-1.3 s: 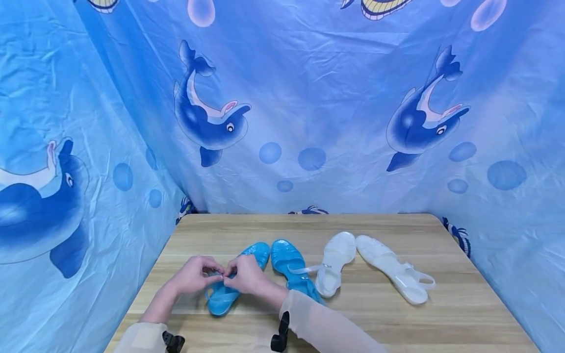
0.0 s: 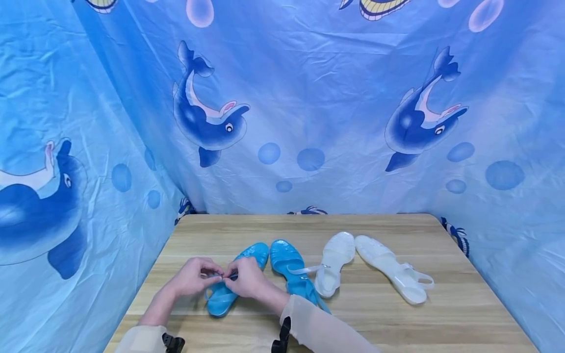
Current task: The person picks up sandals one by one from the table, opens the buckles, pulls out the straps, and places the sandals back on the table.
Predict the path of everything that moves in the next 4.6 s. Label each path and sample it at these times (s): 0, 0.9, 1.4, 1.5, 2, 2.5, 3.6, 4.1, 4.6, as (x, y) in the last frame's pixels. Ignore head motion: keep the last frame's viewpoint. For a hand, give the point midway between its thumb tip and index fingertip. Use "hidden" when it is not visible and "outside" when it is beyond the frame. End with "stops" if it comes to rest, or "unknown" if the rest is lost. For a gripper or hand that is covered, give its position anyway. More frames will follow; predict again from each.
left hand: (217, 279) (216, 279) (216, 279) (217, 279) (217, 280) (218, 281) (217, 279) (217, 255) (271, 265)
right hand: (216, 281) (217, 280) (217, 281) (217, 281) (217, 281) (216, 282) (219, 278) (227, 248) (283, 247)

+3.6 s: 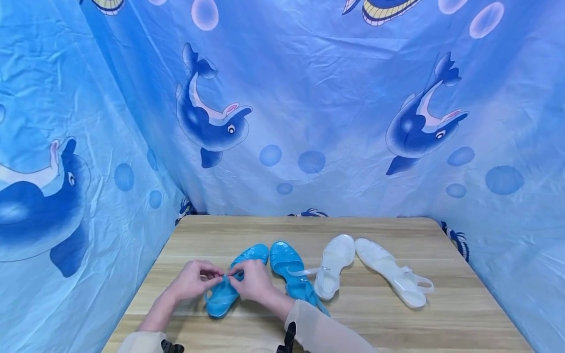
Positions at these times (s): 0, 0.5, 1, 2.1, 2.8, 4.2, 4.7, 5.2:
left hand: (217, 279) (218, 256) (272, 266) (295, 284) (294, 290) (295, 291) (296, 288) (295, 286)
right hand: (219, 278) (228, 248) (283, 249) (300, 289) (295, 290) stops

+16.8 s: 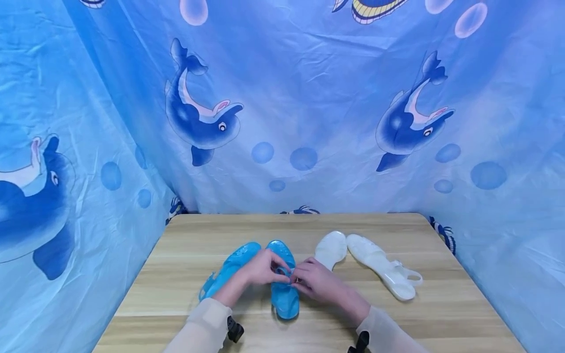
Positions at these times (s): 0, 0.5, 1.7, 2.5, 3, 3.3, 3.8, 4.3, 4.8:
left hand: (286, 278) (283, 277) (297, 264) (282, 289) (283, 285) stops
right hand: (286, 287) (286, 287) (300, 260) (311, 272) (282, 285) stops

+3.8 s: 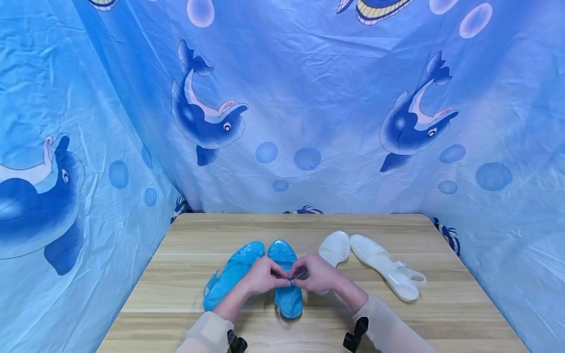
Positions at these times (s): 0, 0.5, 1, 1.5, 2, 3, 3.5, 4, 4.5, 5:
left hand: (286, 284) (284, 284) (286, 283) (286, 282) (286, 281) (287, 281) (292, 279) (283, 277) (291, 277) (292, 273)

